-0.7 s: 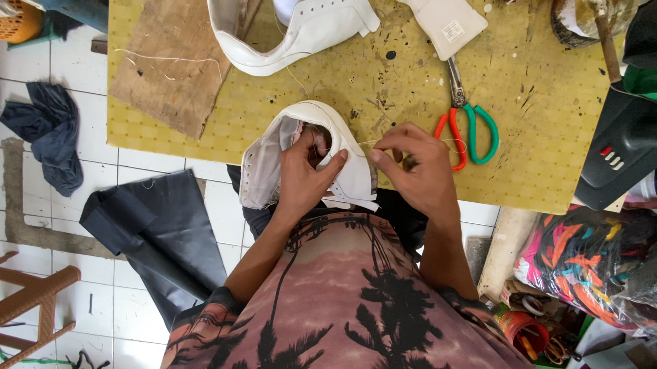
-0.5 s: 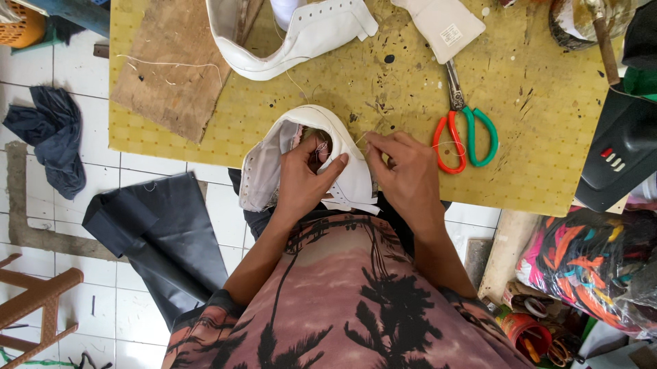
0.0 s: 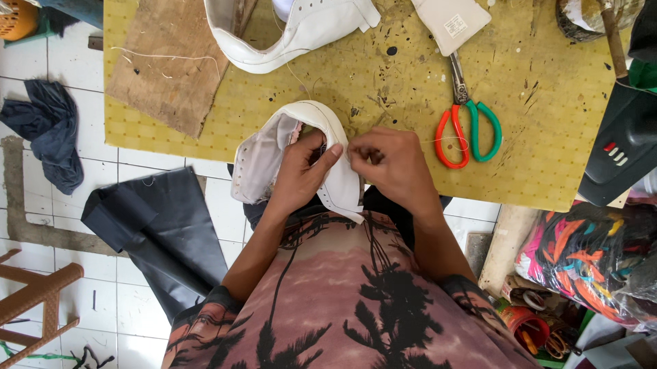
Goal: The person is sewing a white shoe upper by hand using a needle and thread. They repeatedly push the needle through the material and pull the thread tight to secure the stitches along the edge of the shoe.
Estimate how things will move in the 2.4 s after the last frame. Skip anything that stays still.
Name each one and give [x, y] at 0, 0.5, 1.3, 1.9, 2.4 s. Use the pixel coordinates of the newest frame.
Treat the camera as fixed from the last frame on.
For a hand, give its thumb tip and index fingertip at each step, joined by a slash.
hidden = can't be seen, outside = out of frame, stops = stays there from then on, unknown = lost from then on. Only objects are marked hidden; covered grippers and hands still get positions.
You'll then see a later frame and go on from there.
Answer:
white shoe upper: [328, 144] [303, 137] [324, 169] stops
needle with white thread: [349, 153] [490, 172] [342, 163] [349, 169] [348, 176]
left hand: [340, 142]/[326, 165] [289, 150]/[297, 153] [289, 153]/[285, 186] [332, 177]/[333, 151] [327, 174]/[332, 153]
right hand: [350, 151]/[342, 148] [500, 177]/[494, 175] [341, 169]/[343, 155] [351, 165]/[353, 165] [349, 172]/[351, 174]

